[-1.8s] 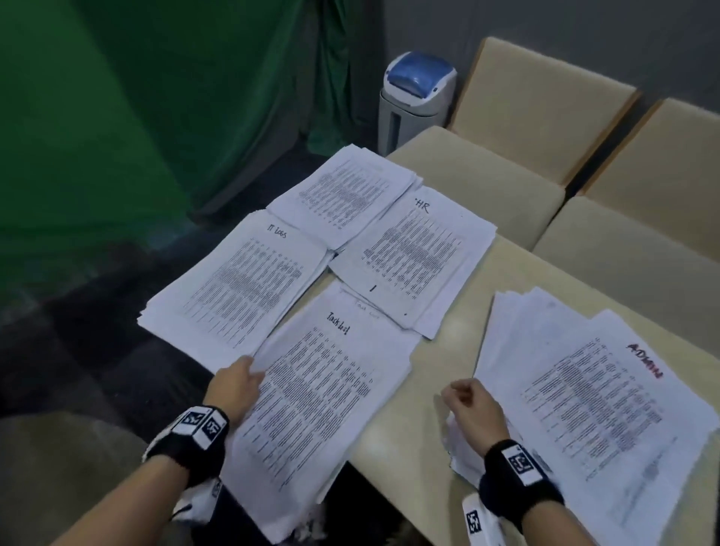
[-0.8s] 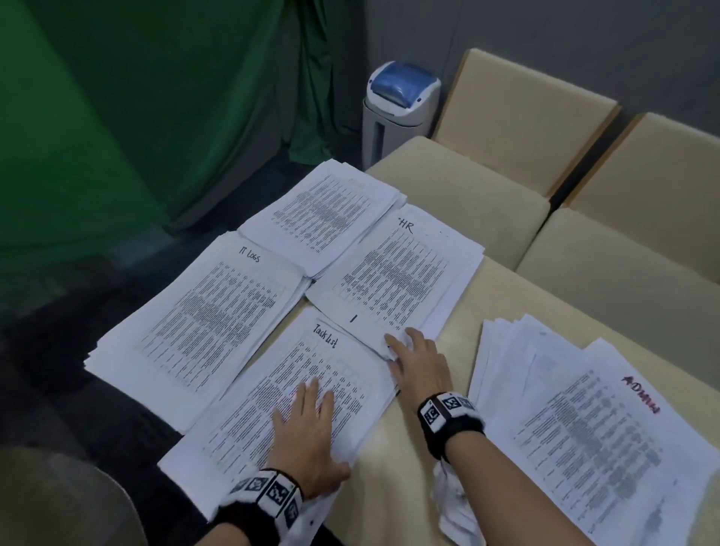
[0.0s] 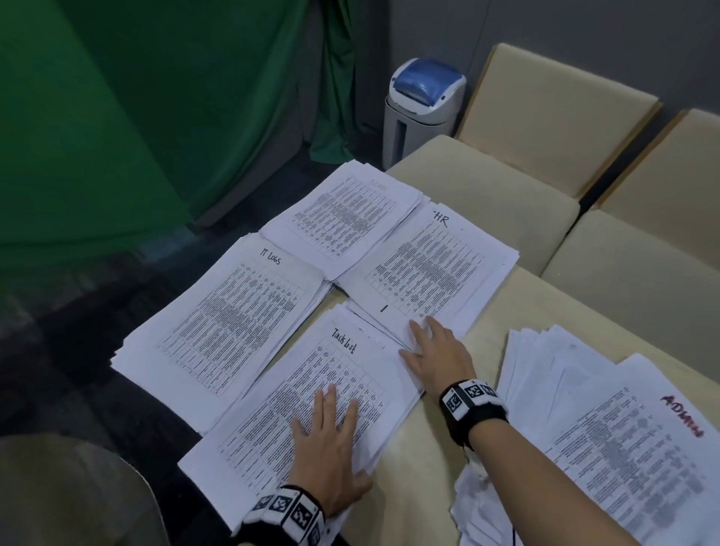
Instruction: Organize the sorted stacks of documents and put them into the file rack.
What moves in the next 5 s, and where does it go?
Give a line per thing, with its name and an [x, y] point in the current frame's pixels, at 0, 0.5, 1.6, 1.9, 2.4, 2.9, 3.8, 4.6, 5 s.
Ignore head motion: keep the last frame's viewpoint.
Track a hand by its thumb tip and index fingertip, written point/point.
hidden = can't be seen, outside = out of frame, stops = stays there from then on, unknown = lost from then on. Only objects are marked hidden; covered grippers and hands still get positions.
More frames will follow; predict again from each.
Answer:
bunch of sheets headed ADMIN in red: [624, 464] [621, 455] outside outside [608, 519] [612, 512] [625, 522] [612, 510] [623, 514]
thick paper stack headed Task list: [306, 417] [302, 379] stops
left hand: [373, 470]/[354, 397] [449, 473]/[440, 422] [586, 470]/[562, 451] [585, 481]/[570, 461] [556, 464]/[540, 467] [521, 457]/[558, 464] [566, 471]/[603, 473] [661, 438]/[617, 417] [610, 440]/[609, 447]
right hand: [404, 347]/[414, 321] [584, 515]/[601, 505] outside outside outside outside outside [712, 535]/[714, 517] outside

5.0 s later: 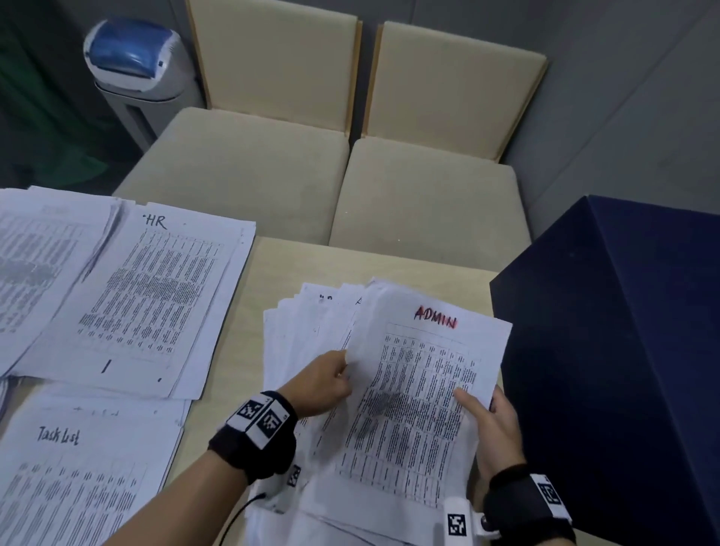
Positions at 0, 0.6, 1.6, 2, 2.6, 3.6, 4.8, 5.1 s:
bunch of sheets headed ADMIN in red: [409, 414] [399, 425] [396, 410] [388, 425] [383, 422] [403, 437] [393, 420] [403, 412]
left hand: [350, 380]/[357, 382] [349, 325]/[324, 306] [323, 326]/[302, 354] [317, 322]/[301, 347] [315, 328]/[328, 350] [342, 356]/[324, 357] [324, 348]/[339, 343] [323, 342]/[321, 349]
right hand: [456, 394]/[459, 374] [447, 422]/[445, 404] [443, 397]/[450, 385] [447, 404]/[444, 376] [432, 402]/[436, 398] [464, 410]/[452, 391] [452, 394]/[454, 380] [456, 390]/[460, 376]

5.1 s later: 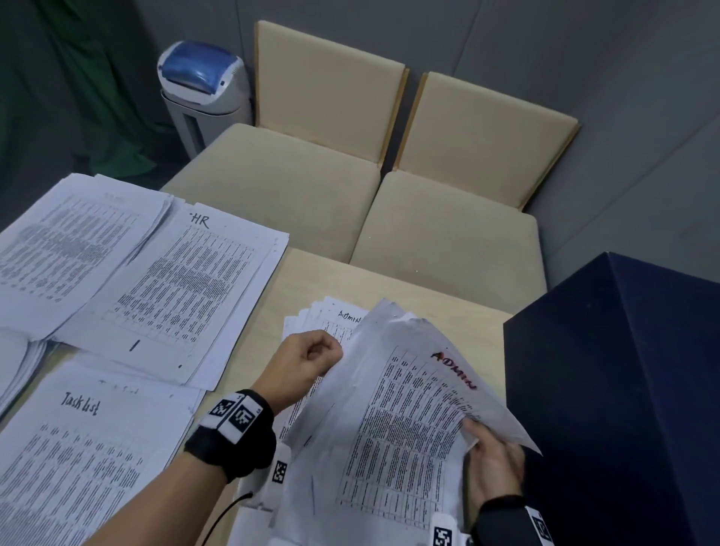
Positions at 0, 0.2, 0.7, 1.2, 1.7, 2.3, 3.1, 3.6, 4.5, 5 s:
bunch of sheets headed ADMIN in red: [405, 437] [399, 444] [382, 454] [382, 450] [377, 452] [378, 457] [380, 465] [377, 472] [421, 397] [393, 390]
left hand: [340, 354]/[338, 360] [310, 343]/[309, 354] [333, 355]/[333, 384] [332, 319]/[315, 303] [344, 317]/[342, 305] [356, 327]/[353, 316] [326, 333]/[326, 318] [321, 336]/[318, 326] [349, 405]/[332, 378] [347, 417]/[341, 418]
right hand: [461, 423]/[466, 410] [464, 432]/[470, 417] [428, 419]/[431, 406] [440, 437]/[437, 424] [432, 426]/[433, 423] [434, 432]/[424, 410] [434, 451]/[430, 437] [442, 453]/[439, 450] [446, 426]/[466, 417] [439, 458]/[422, 466]

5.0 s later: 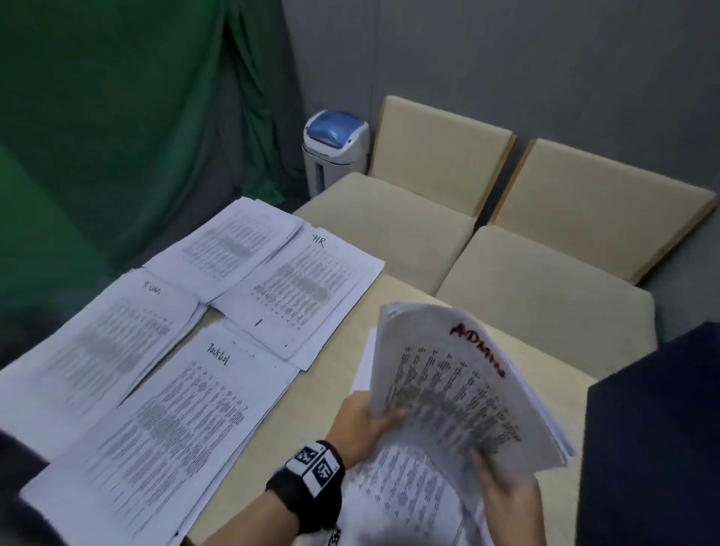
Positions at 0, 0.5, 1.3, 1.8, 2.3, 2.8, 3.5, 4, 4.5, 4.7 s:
bunch of sheets headed ADMIN in red: [456, 394] [295, 323] [242, 268] [224, 250] stops
bunch of sheets headed Task list: [405, 490] [405, 490] [405, 490] [405, 490] [381, 423] [434, 477] [449, 493] [455, 507] [462, 469] [451, 468]
left hand: [412, 403]/[406, 407] [217, 363]/[226, 353] unknown
right hand: [490, 458]/[473, 478] [375, 394]/[377, 391] unknown

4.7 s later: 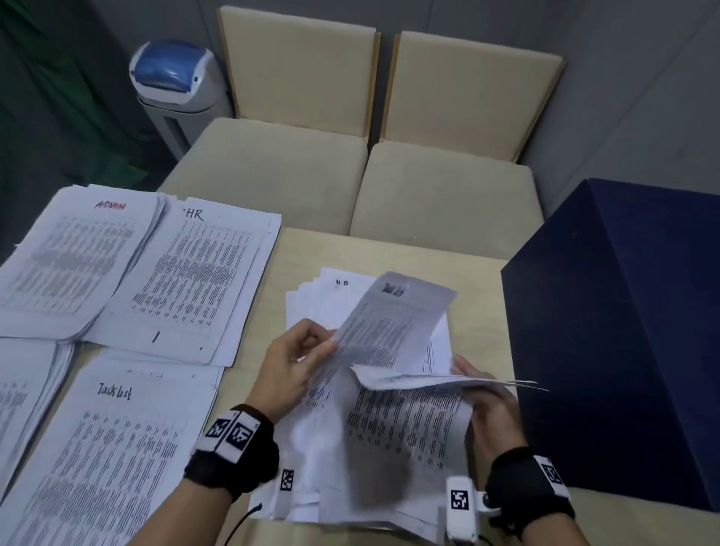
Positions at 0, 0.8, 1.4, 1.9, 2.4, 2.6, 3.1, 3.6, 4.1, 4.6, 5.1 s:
bunch of sheets headed Task list: [403, 428] [405, 409] [408, 379] [420, 418] [412, 403] [418, 391] [415, 410] [412, 415] [422, 392] [418, 387] [410, 400]
left hand: [337, 342]/[326, 350] [382, 353]/[407, 368] [381, 366]/[376, 338] [338, 329]/[325, 324] [350, 327]/[340, 330] [355, 330]/[341, 320] [330, 316]/[313, 333] [331, 324]/[301, 316] [346, 346]/[325, 354] [329, 309]/[320, 352] [349, 334]/[359, 351]
right hand: [460, 396]/[453, 366] [441, 361]/[436, 352] [445, 365]/[448, 347] [464, 393]/[458, 385] [457, 388]/[450, 365] [457, 377]/[463, 366] [456, 391]/[463, 378] [454, 381]/[458, 392] [459, 383]/[460, 369] [455, 378]/[458, 357] [451, 364]/[448, 356]

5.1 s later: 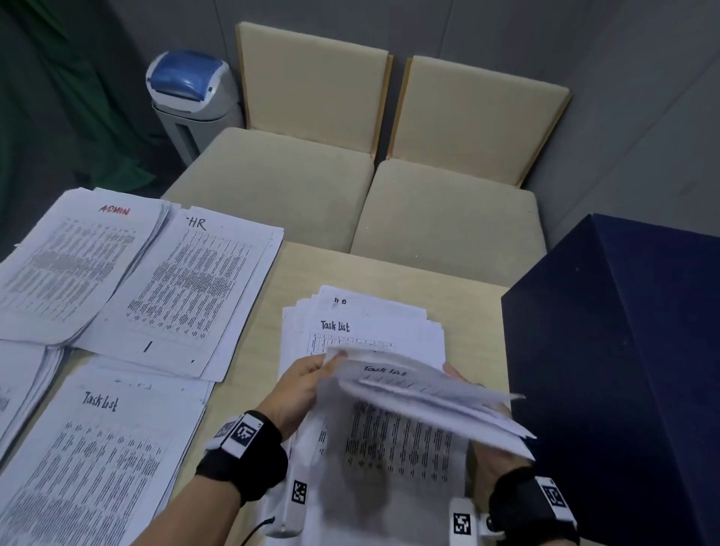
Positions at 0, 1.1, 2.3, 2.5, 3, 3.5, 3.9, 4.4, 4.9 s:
bunch of sheets headed Task list: [403, 433] [405, 441] [407, 434] [402, 421] [411, 476] [407, 458] [413, 439] [414, 430] [410, 452]
left hand: [344, 357]/[354, 375] [361, 358]/[346, 367] [355, 360]/[326, 375] [331, 368]/[335, 404] [342, 336]/[331, 305] [356, 337]/[350, 333] [367, 334]/[375, 325] [358, 361]/[341, 365] [347, 342]/[340, 345]
right hand: [447, 394]/[444, 385] [450, 396]/[446, 373] [452, 408]/[454, 408] [446, 408]/[444, 395] [469, 441]/[461, 436] [462, 433]/[459, 436] [472, 404]/[464, 388] [468, 407]/[464, 410] [465, 402]/[469, 413]

